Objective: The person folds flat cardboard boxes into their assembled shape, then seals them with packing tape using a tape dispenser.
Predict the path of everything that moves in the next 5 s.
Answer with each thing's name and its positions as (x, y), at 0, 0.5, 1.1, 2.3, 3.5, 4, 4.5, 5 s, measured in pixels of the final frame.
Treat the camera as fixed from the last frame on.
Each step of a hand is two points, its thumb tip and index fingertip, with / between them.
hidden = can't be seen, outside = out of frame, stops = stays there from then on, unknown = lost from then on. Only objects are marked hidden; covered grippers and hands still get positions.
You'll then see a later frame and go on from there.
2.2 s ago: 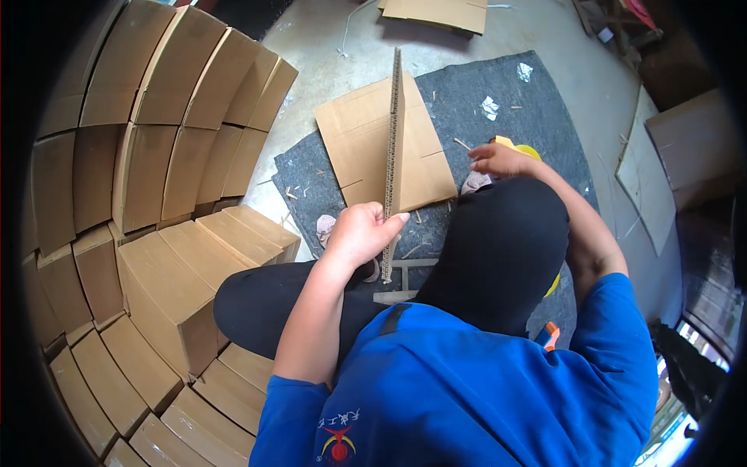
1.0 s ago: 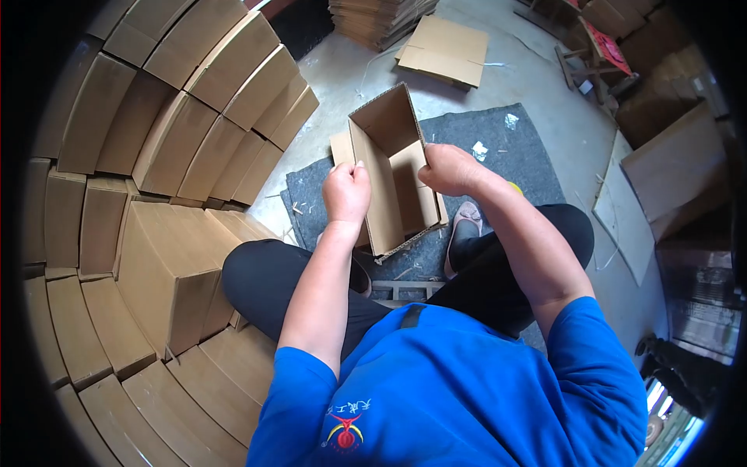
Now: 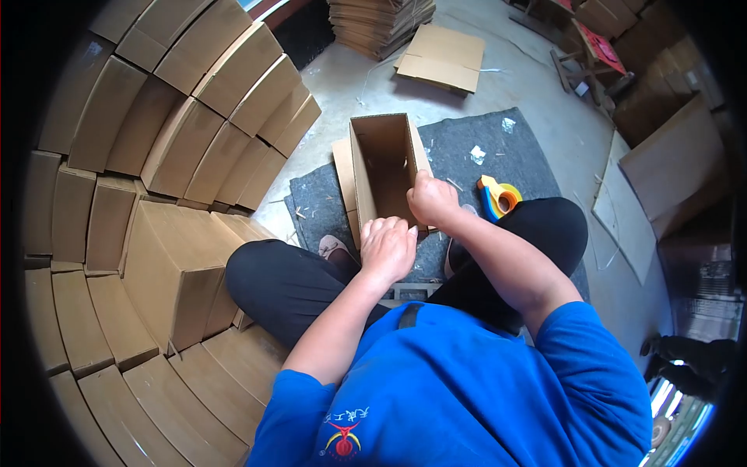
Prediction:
left hand: (414, 231)/(404, 229) (403, 177)/(399, 160) (399, 174)/(389, 148) (395, 179)/(381, 157) (393, 184)/(382, 162) (393, 182)/(382, 160) (406, 218)/(394, 191) (399, 243)/(398, 201)
right hand: (414, 190)/(424, 184) (415, 188)/(425, 185) (416, 188)/(426, 186) (399, 238)/(407, 179) (400, 238)/(404, 182) (421, 217)/(408, 194) (419, 221)/(411, 199) (421, 223)/(421, 195)

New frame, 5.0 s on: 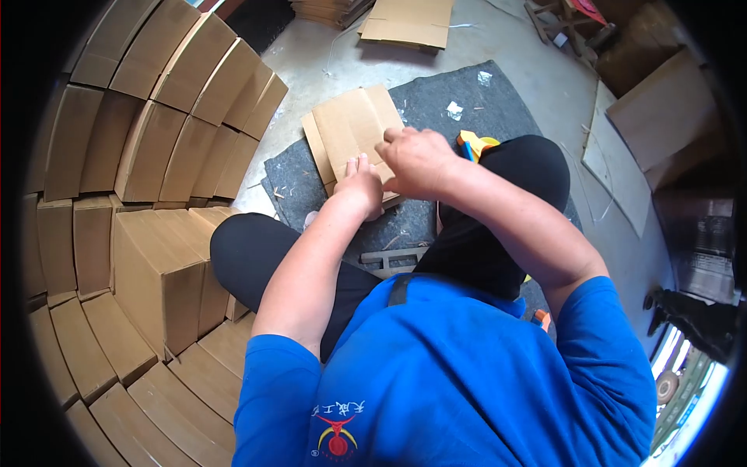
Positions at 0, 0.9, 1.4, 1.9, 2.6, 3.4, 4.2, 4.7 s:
brown cardboard box: (355, 140) (355, 123) (338, 115) (338, 115) (338, 115) (343, 138) (354, 134) (354, 134)
blue and orange tape dispenser with yellow tape roll: (476, 145) (481, 147) (461, 94) (370, 69) (344, 71) (361, 74) (371, 72) (410, 62)
left hand: (376, 210)/(370, 166) (368, 137)/(374, 135) (381, 100)/(383, 84) (341, 110)/(351, 89) (289, 120)/(294, 122) (319, 131)/(307, 128) (345, 92)/(339, 99) (345, 95)/(340, 101)
right hand: (392, 185)/(389, 156) (470, 170)/(482, 161) (472, 135)/(474, 112) (428, 112)/(415, 84) (370, 68)/(398, 71) (380, 71)/(401, 73) (381, 70)/(405, 76) (416, 65)/(441, 62)

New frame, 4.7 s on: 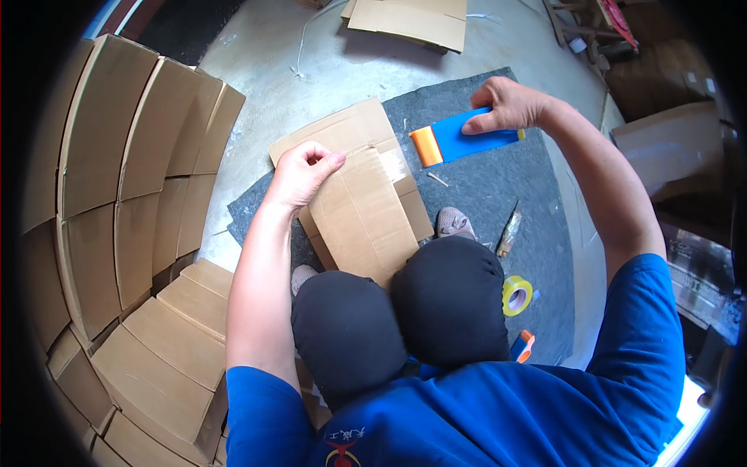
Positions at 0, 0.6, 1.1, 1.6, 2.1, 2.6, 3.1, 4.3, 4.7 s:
brown cardboard box: (360, 216) (356, 216) (356, 217) (372, 237) (372, 237) (372, 237) (372, 237) (372, 253) (377, 252)
blue and orange tape dispenser with yellow tape roll: (465, 137) (439, 162) (423, 164) (530, 211) (506, 425) (485, 289) (460, 279) (506, 268) (459, 280)
left hand: (345, 158)/(336, 163) (279, 163)/(305, 159) (305, 187)/(308, 189) (366, 262)/(367, 209) (420, 448)/(438, 430) (332, 314)/(335, 312) (335, 278)/(337, 278) (426, 302)/(390, 269) unknown
right hand: (464, 129)/(494, 122) (414, 183)/(421, 181) (398, 177)/(397, 166) (564, 230)/(560, 206) (540, 435)/(554, 372) (492, 296)/(504, 269) (464, 285)/(476, 259) (509, 272)/(522, 251) (458, 286)/(473, 264)

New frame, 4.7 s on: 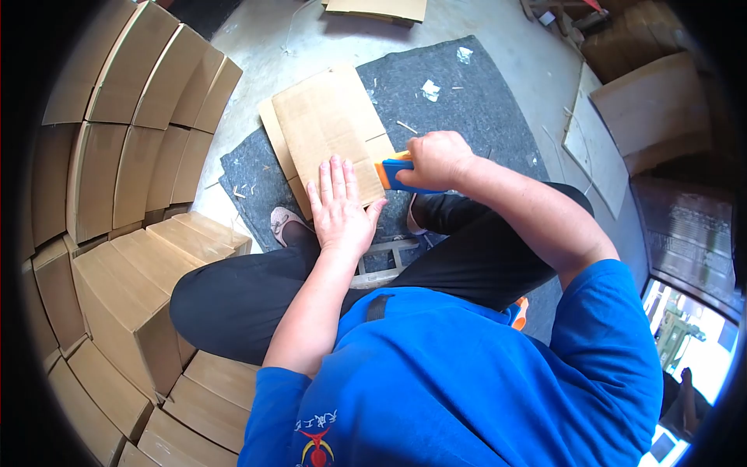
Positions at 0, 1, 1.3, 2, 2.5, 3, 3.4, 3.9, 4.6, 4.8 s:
brown cardboard box: (328, 142) (337, 141) (337, 135) (334, 135) (282, 163) (282, 163) (282, 163) (282, 163) (290, 163) (293, 164)
blue and orange tape dispenser with yellow tape roll: (409, 173) (397, 216) (463, 144) (451, 107) (401, 162) (368, 155) (363, 107) (347, 113) (344, 107) (344, 107)
right hand: (407, 175)/(423, 160) (380, 229)/(394, 208) (430, 159)/(423, 130) (465, 119)/(463, 90) (401, 177)/(403, 144) (354, 163)/(366, 147) (331, 110)/(359, 92) (309, 125)/(335, 105) (299, 188)/(284, 179) (297, 188)/(289, 180)

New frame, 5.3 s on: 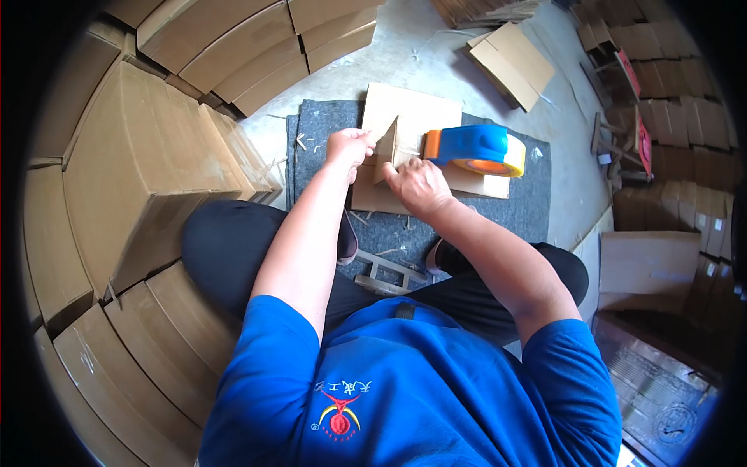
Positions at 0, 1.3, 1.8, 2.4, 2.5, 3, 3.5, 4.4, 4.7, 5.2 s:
brown cardboard box: (444, 166) (458, 164) (480, 163) (485, 163) (490, 161) (494, 160) (507, 166) (515, 165) (516, 165) (508, 160)
blue and orange tape dispenser with yellow tape roll: (475, 149) (475, 149) (477, 152) (513, 164) (540, 175) (534, 180) (533, 180) (529, 184) (528, 196) (515, 206)
left hand: (376, 131)/(375, 135) (363, 131)/(366, 151) (431, 187)/(430, 130) (445, 191)/(429, 131) (446, 191)/(430, 130) (443, 192)/(439, 136) (520, 201)/(513, 149) (501, 208)/(513, 158) (489, 201)/(513, 161) (500, 206)/(512, 177)
right hand: (401, 181)/(399, 175) (409, 186)/(400, 177) (481, 137)/(497, 140) (530, 161)/(533, 158) (556, 171)/(556, 171) (553, 179)/(553, 177) (553, 180)/(552, 180) (536, 186)/(542, 192) (511, 193)/(516, 173) (500, 206)/(513, 195)

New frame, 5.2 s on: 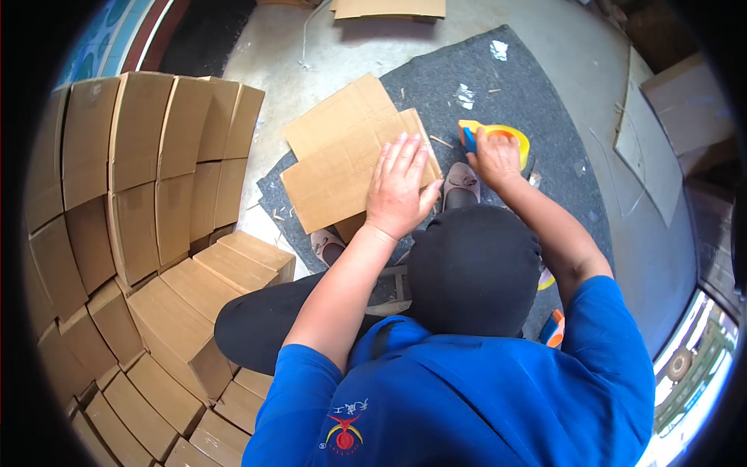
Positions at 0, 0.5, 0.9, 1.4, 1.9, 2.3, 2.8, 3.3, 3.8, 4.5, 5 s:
brown cardboard box: (356, 173) (346, 181) (321, 198) (243, 233) (163, 386) (159, 386) (154, 388) (151, 369) (153, 373) stops
blue and orange tape dispenser with yellow tape roll: (493, 142) (483, 163) stops
left hand: (437, 186)/(424, 145) (372, 205)/(341, 180) (317, 220)/(294, 204) (255, 255)/(235, 246) (229, 407)/(199, 431) (221, 381)/(188, 398) (214, 378)/(183, 390) (216, 371)/(183, 386) (212, 370)/(186, 374) (220, 388)/(194, 385) (222, 356)/(207, 343)
right hand: (472, 156)/(481, 132) (483, 174)/(495, 161) (392, 162)/(400, 132) (330, 147)/(355, 147) (141, 364)/(134, 339) (169, 401)/(156, 369) (165, 417)/(136, 403) (121, 377)/(111, 354) (109, 395)/(114, 382) (269, 209)/(278, 199) (80, 335)/(78, 320)

